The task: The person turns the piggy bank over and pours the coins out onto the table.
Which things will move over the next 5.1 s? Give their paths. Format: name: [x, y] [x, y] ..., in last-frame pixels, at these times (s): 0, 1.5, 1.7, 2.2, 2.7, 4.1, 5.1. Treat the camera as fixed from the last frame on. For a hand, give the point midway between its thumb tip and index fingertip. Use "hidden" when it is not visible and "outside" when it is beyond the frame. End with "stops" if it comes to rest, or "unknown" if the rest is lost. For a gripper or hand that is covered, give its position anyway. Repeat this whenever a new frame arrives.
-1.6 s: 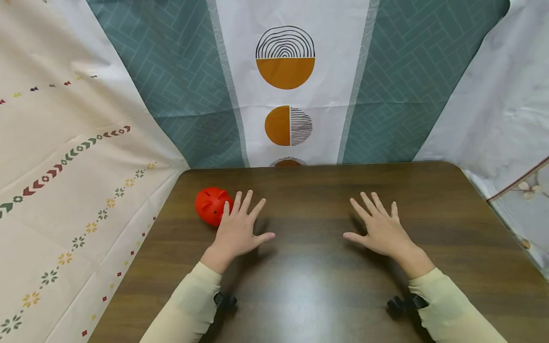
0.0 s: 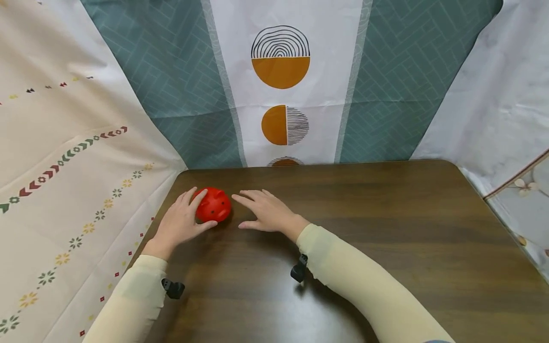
red piggy bank: [214, 205] [218, 208] [219, 207] [226, 207] [233, 208] [273, 210] [303, 211]
left hand: [207, 207] [217, 209] [219, 210] [225, 210] [230, 210] [271, 212] [301, 214]
right hand: [233, 212] [222, 209] [223, 209] [228, 209] [234, 209] [276, 212] [307, 217]

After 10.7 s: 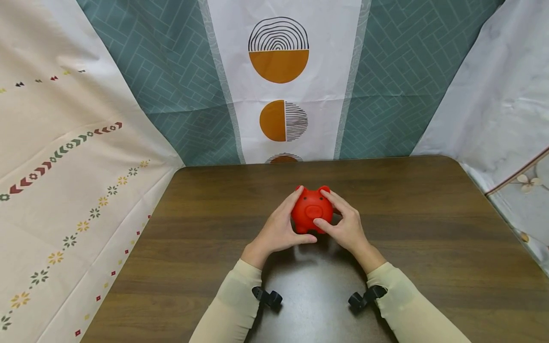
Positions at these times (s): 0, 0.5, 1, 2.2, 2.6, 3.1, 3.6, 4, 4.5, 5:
black round stopper: hidden hidden hidden [311, 227] [315, 219] [316, 218] [315, 216] [311, 209] [308, 207] [307, 207]
left hand: [307, 213] [309, 212] [304, 206] [303, 202] [310, 209] [313, 215] [313, 215] [308, 208] stops

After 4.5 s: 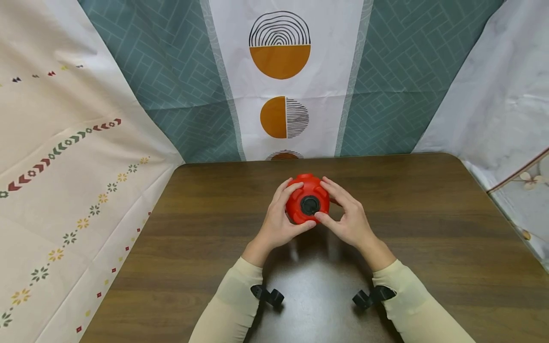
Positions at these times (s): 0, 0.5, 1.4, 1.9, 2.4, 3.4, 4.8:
left hand: [307, 203] [307, 203] [309, 205] [310, 207] [308, 203] [302, 195] [299, 194]
right hand: [317, 200] [310, 208] [308, 208] [309, 211] [309, 211] stops

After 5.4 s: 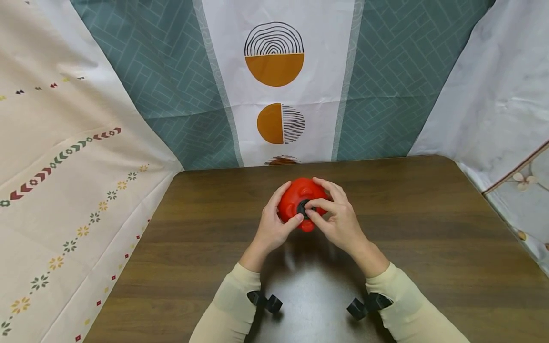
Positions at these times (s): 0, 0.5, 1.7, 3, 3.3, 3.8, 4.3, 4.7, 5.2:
red piggy bank: [302, 203] [302, 204] [301, 210] [302, 215] [302, 215] [302, 212] [304, 214] stops
black round stopper: [305, 209] [306, 210] [304, 215] [306, 219] stops
right hand: [304, 210] [303, 212] [303, 217] [303, 220] stops

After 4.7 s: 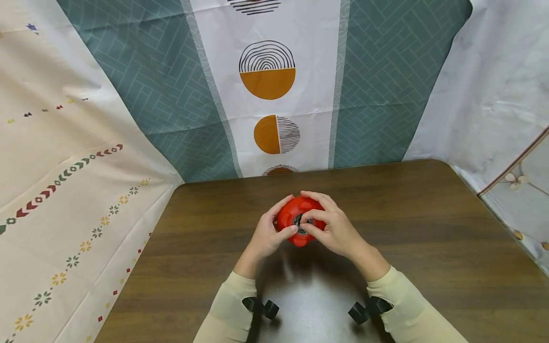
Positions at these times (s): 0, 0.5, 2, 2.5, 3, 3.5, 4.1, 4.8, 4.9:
red piggy bank: [300, 221] [300, 222] [299, 215] [299, 215] [300, 215] [300, 214] [296, 213] stops
black round stopper: [302, 225] [302, 226] [301, 220] [301, 220] [301, 220] [303, 219] [302, 218] [319, 218] [324, 217]
left hand: [292, 211] [293, 213] [290, 208] [291, 209] [291, 209] [290, 208] [286, 206] stops
right hand: [299, 227] [299, 228] [298, 221] [298, 222] [299, 221] [300, 220] [301, 218] [317, 220] [320, 220]

